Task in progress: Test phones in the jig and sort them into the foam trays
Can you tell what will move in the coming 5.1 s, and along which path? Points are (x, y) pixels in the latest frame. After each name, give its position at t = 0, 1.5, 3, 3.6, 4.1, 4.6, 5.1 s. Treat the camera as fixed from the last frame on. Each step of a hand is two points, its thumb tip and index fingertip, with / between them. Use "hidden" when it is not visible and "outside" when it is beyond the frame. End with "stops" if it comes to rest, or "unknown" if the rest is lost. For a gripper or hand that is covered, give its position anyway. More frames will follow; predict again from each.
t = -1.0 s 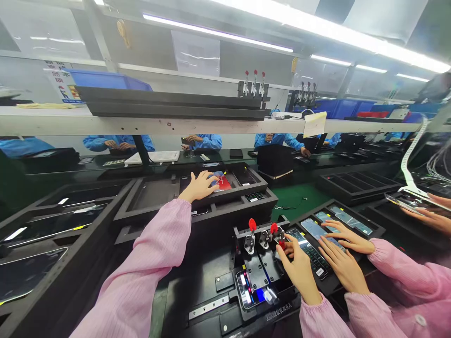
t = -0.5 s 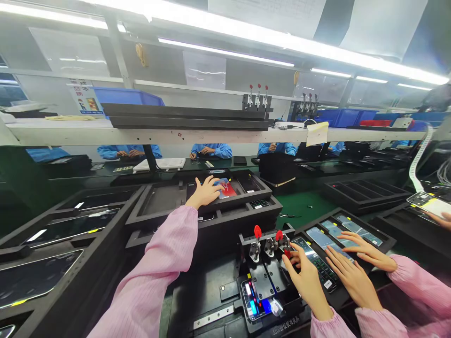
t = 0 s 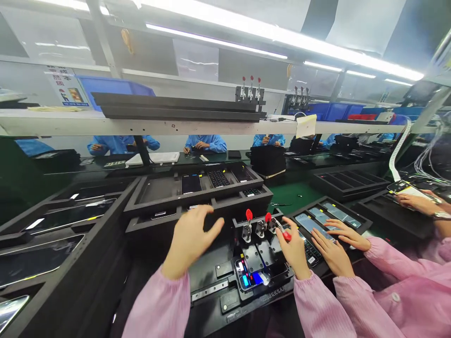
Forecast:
smartphone with yellow tab: (252, 275) (191, 300) (184, 283) (245, 185) (224, 193) (221, 195) hidden
black foam tray: (195, 187) (195, 187) (196, 187) (190, 170) (188, 168) (191, 185) (184, 194)
black sliding jig plate: (259, 280) (191, 309) (186, 310) stops
red-handled toggle clamp: (282, 232) (272, 225) stops
left hand: (222, 224)/(217, 208) (147, 302)/(145, 283) (189, 201)/(190, 196) (191, 168)/(190, 170) (191, 166)/(190, 170) (191, 191)/(192, 190) (166, 204)/(166, 206)
right hand: (280, 228)/(285, 217) (220, 280)/(211, 262) (196, 314)/(182, 262) (247, 193)/(255, 181) (210, 190)/(221, 180) (233, 192)/(242, 190) (237, 188)/(240, 187)

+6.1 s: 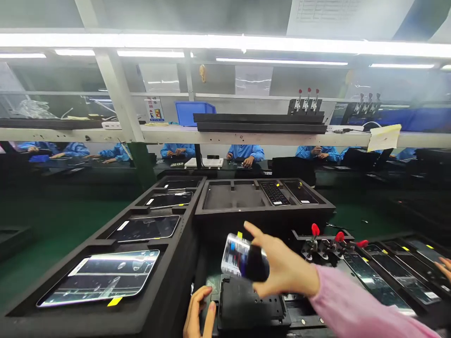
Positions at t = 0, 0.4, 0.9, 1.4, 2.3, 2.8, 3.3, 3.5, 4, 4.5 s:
smartphone with yellow tab: (245, 258) (244, 296) (255, 298) (279, 296) (283, 294) (287, 295) (289, 294) (289, 295) (285, 294) (284, 294)
black sliding jig plate: (252, 305) (252, 305) (252, 305) (278, 304) (286, 305) (286, 305) (286, 305) (285, 306) (280, 298) (280, 298)
red-handled toggle clamp: (311, 240) (311, 240) (311, 240) (311, 240) (311, 240) (311, 240) (311, 240) (311, 240) (318, 251) (310, 251)
left hand: (211, 300)/(210, 289) (227, 272)/(228, 267) (243, 269)/(246, 274) (258, 269)/(260, 279) (269, 275)/(275, 278) (285, 270)/(285, 281) (276, 289)/(279, 299) (271, 292)/(270, 303) (267, 278)/(268, 287) (269, 280)/(266, 265)
right hand: (259, 283)/(248, 223) (256, 318)/(236, 263) (265, 320)/(247, 263) (312, 255)/(309, 242) (285, 323)/(286, 330) (296, 313)/(298, 317) (333, 296)/(336, 303) (335, 250)/(335, 244) (330, 266)/(327, 253) (329, 301)/(327, 274)

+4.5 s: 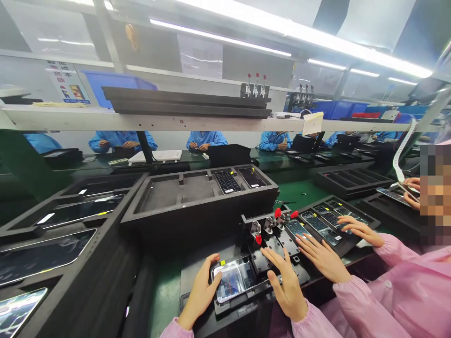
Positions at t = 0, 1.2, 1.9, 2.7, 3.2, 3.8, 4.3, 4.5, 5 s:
red-handled toggle clamp: (257, 233) (257, 233) (257, 233) (257, 233) (257, 233) (257, 233) (257, 233) (258, 233) (257, 221)
left hand: (220, 271)/(219, 256) (226, 178)/(232, 176) (225, 181)/(235, 180) (216, 176)/(223, 171) (217, 180)/(218, 171) (217, 181)/(217, 174) (207, 214)/(209, 194) (221, 309)/(215, 259) (225, 311)/(228, 258)

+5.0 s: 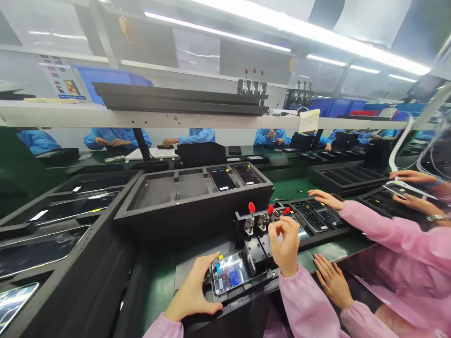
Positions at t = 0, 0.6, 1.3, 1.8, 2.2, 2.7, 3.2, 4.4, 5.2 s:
smartphone with yellow tab: (230, 273) (238, 272) (237, 269) (237, 269) (237, 269) (237, 269) (237, 269) (237, 269) (252, 267)
black sliding jig plate: (235, 279) (244, 275) (242, 272) (242, 272) (242, 272) (242, 272) (242, 272) (243, 272) (259, 270)
red-handled toggle clamp: (266, 216) (267, 230) (264, 221) stops
left hand: (217, 305)/(221, 255) (231, 301)/(232, 264) (200, 248)/(200, 240) (203, 251)/(202, 242) (203, 251)/(202, 242) (203, 251)/(203, 243) (202, 249)/(205, 244) (224, 291)/(223, 253) (245, 295)/(243, 257)
right hand: (317, 261)/(307, 245) (272, 243)/(272, 231) (240, 171)/(245, 170) (235, 179)/(245, 170) (241, 173)/(245, 169) (247, 174)/(248, 173) (246, 172)/(247, 171) (267, 212)/(269, 216) (284, 214)/(283, 207)

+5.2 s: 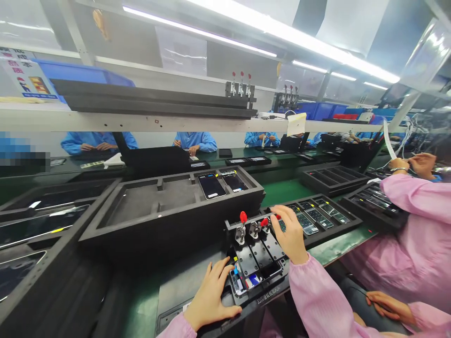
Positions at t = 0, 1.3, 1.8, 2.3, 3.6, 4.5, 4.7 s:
smartphone with yellow tab: (245, 279) (235, 270) (235, 270) (235, 270) (245, 280) (179, 312) (180, 312)
black sliding jig plate: (252, 283) hidden hidden (240, 271) (252, 287) (173, 327) (173, 329)
red-handled toggle clamp: (273, 221) (266, 231) (266, 231) (266, 231) (272, 216) (272, 224) (272, 224)
right hand: (275, 222)/(274, 215) (232, 165)/(229, 171) (228, 166)/(225, 170) (254, 151)/(242, 153) (280, 232)/(284, 217) (210, 284)/(204, 297) (213, 289)/(203, 270)

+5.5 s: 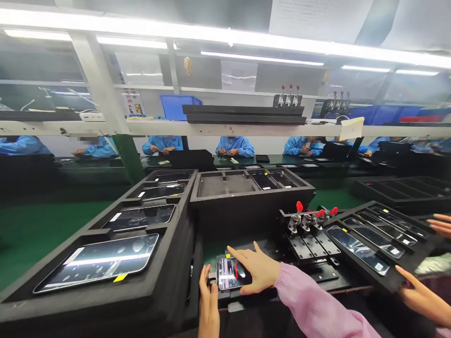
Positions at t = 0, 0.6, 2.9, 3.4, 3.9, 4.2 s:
smartphone with yellow tab: (234, 272) (239, 184) stops
smartphone with yellow tab: (262, 179) (262, 179) (259, 181) (257, 168) (258, 264) (259, 268)
right hand: (246, 295)/(230, 248) (268, 268)/(257, 243) (252, 185)/(263, 167) (258, 173)/(269, 158) (278, 287)/(258, 240) (277, 282)/(254, 242)

